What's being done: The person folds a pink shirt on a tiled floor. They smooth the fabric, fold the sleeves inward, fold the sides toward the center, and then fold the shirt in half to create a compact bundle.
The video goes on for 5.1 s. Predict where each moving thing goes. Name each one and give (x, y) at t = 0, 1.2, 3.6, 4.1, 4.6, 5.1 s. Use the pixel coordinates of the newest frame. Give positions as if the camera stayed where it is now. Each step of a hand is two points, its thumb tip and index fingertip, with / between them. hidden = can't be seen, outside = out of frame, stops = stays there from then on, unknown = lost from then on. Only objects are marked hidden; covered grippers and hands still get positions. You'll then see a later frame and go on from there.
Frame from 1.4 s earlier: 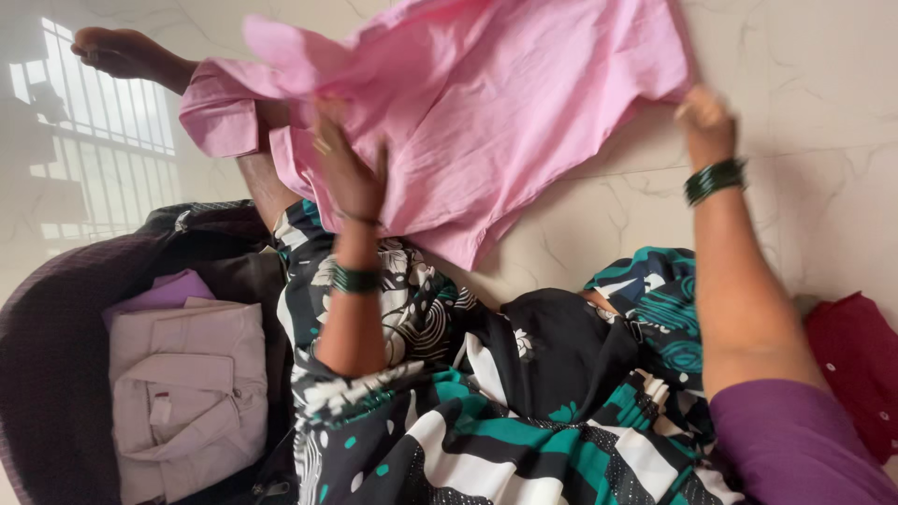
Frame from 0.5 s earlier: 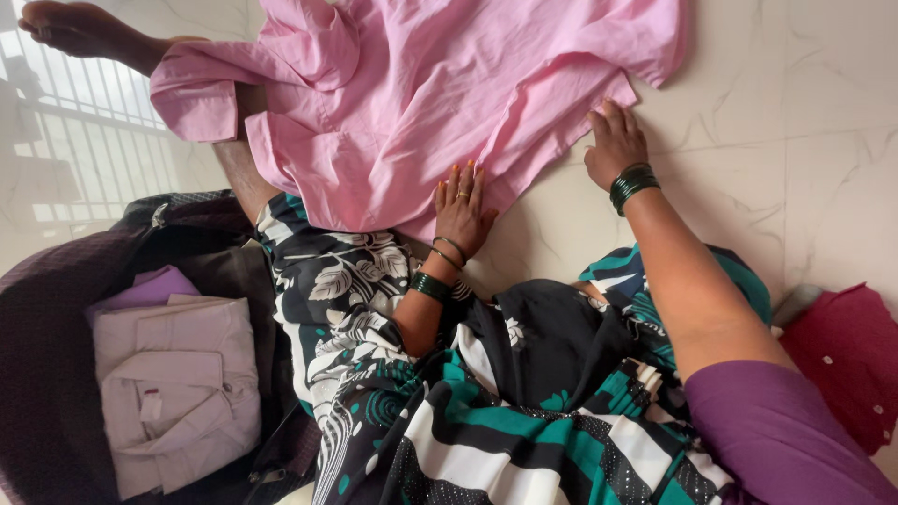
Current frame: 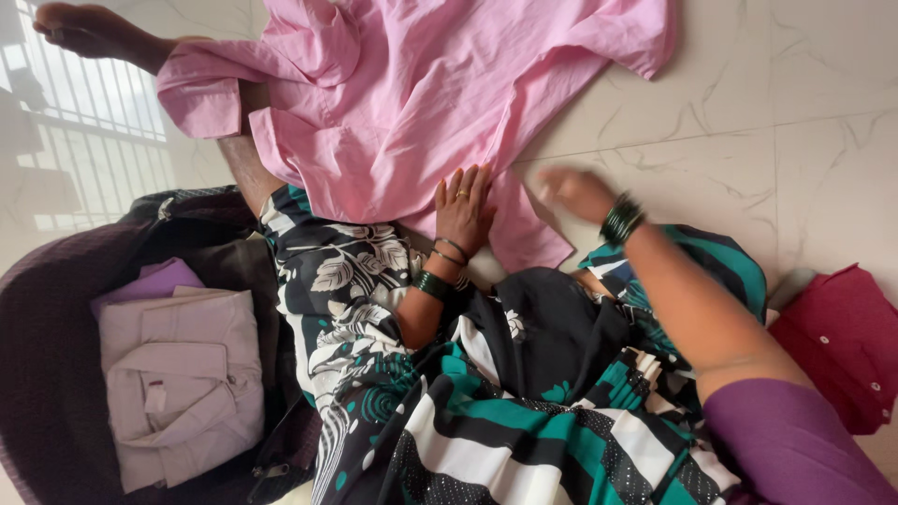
pink long-sleeved shirt: (435, 91) (540, 101) (594, 11) (588, 1) outside outside
left hand: (491, 209)/(482, 169) (507, 236)/(469, 187) outside outside outside (434, 21)/outside
right hand: (544, 194)/(539, 187) (699, 150)/(730, 120) outside outside outside (746, 21)/outside

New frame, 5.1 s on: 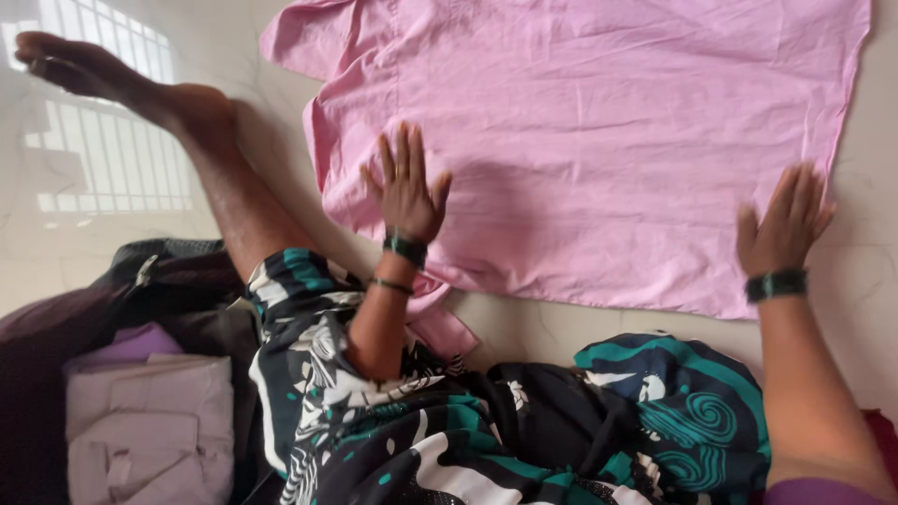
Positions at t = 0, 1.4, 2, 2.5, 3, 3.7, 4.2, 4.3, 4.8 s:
pink long-sleeved shirt: (582, 133) (548, 208) (549, 254) (553, 286) (551, 273) (548, 246) (558, 203) (560, 192) (563, 174)
left hand: (444, 171)/(407, 130) (433, 312)/(414, 283) (282, 369)/(269, 342) (180, 405)/(186, 404) (361, 389)/(347, 368) (381, 338)/(386, 331) (359, 259)/(347, 239) (362, 240)/(347, 221) (497, 242)/(482, 183)
right hand: (747, 204)/(801, 168) (697, 366)/(715, 336) (708, 369)/(717, 353) (706, 374)/(718, 358) (708, 369)/(717, 357) (775, 339)/(763, 326) (807, 250)/(802, 241) (807, 238)/(802, 230) (744, 221)/(791, 189)

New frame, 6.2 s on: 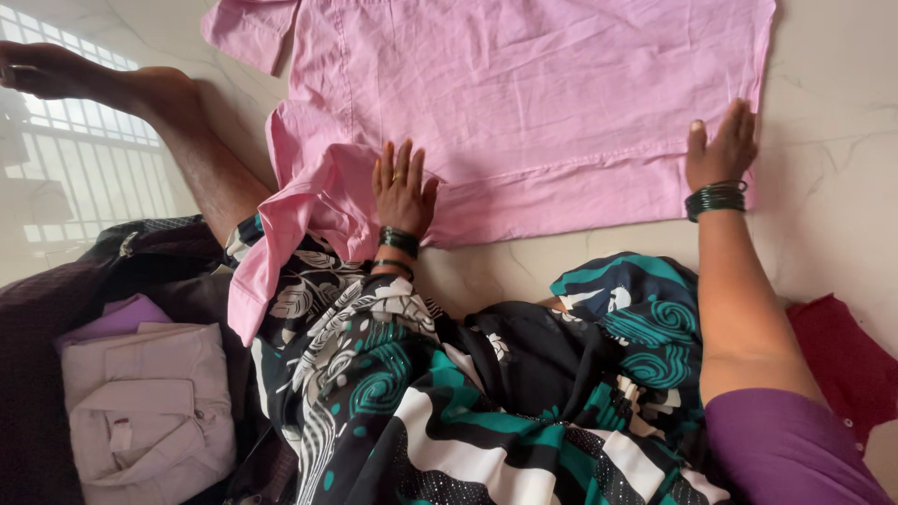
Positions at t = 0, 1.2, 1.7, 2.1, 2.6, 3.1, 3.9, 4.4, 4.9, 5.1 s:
left hand: (435, 181)/(417, 150) (436, 173)/(400, 139) (520, 189)/(510, 146) (519, 179)/(497, 135) (535, 166)/(511, 125) (516, 155)/(501, 116) (493, 167)/(469, 123) (511, 178)/(489, 136) (481, 149)/(453, 105) (467, 155)/(440, 112)
right hand: (690, 130)/(734, 105) (684, 125)/(735, 98) (510, 189)/(521, 136) (610, 126)/(638, 87) (636, 116)/(677, 81) (515, 180)/(530, 128) (696, 95)/(752, 79) (653, 123)/(696, 93) (692, 98)/(752, 78) (538, 150)/(569, 99)

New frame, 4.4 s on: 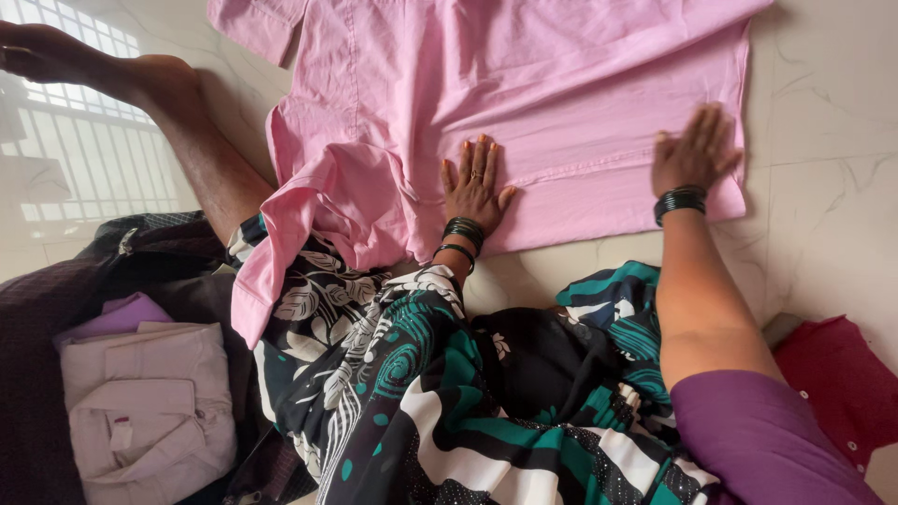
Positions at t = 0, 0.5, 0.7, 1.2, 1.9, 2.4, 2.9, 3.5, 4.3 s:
pink long-sleeved shirt: (505, 112) (534, 123) (535, 123) (535, 122) (540, 125) (542, 124) (538, 106) (532, 106) (539, 116)
left hand: (515, 187)/(492, 144) (484, 158)/(456, 113) (470, 164)/(443, 120) (470, 165)/(441, 123) (517, 149)/(499, 102) (505, 143)/(472, 97) (500, 102)/(465, 53) (532, 83)/(513, 30) (519, 62)/(479, 14)
right hand: (659, 133)/(704, 103) (699, 107)/(762, 88) (542, 158)/(574, 108) (583, 146)/(615, 103) (546, 141)/(568, 93) (688, 91)/(750, 60) (626, 69)/(667, 20) (613, 67)/(667, 11) (730, 17)/outside

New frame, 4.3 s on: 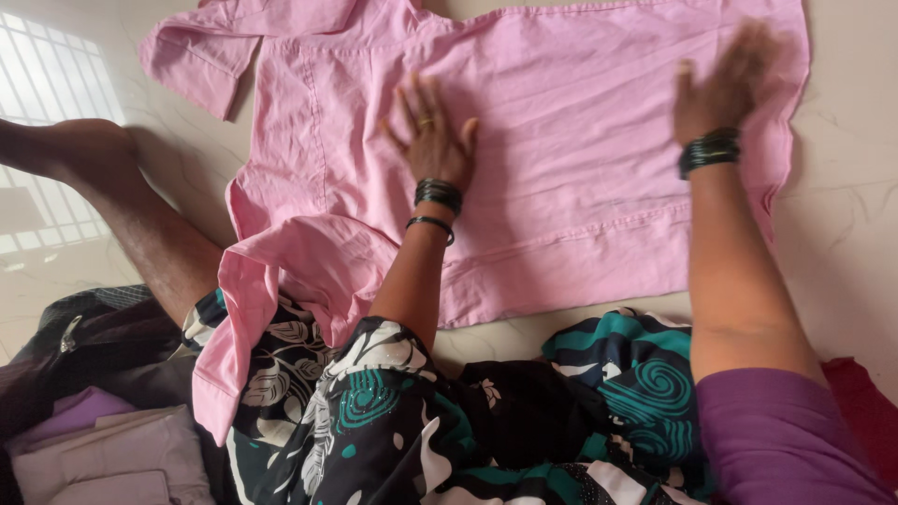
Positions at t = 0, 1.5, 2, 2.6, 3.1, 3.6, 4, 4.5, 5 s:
pink long-sleeved shirt: (505, 166) (517, 169) (514, 189) (502, 197) (499, 187) (497, 174) (493, 173) (490, 180) (485, 170)
left hand: (480, 119)/(437, 78) (333, 24)/outside (309, 191)/(303, 196) (385, 258)/(377, 246) (491, 229)/(463, 182) (466, 212)/(439, 164) (462, 206)/(432, 156) (474, 199)/(442, 156) (483, 200)/(459, 154)

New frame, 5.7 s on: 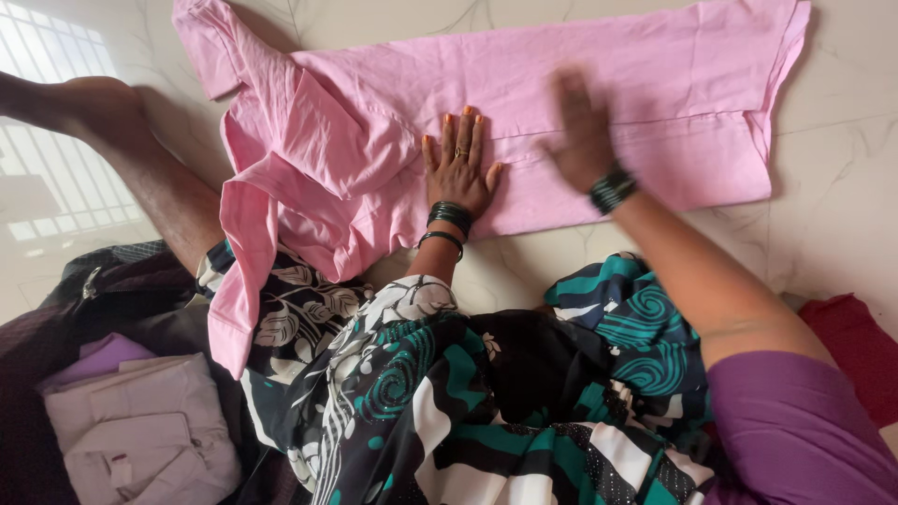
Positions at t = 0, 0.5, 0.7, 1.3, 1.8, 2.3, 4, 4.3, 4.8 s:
pink long-sleeved shirt: (505, 133) (505, 132) (503, 129) (505, 134) (489, 131) (490, 157) hidden (496, 159) (489, 155)
left hand: (498, 164)/(478, 116) (498, 163)/(475, 113) (498, 163)/(476, 114) (499, 164)/(476, 117) (493, 162)/(470, 115) (336, 229)/(311, 208) unknown
right hand: (538, 143)/(558, 79) (617, 88)/(652, 36) (687, 71)/(737, 24) (561, 127)/(580, 72) (650, 82)/(701, 42) (519, 201)/(523, 166) (552, 186)/(540, 155) (565, 182)/(555, 156) (624, 154)/(619, 154)

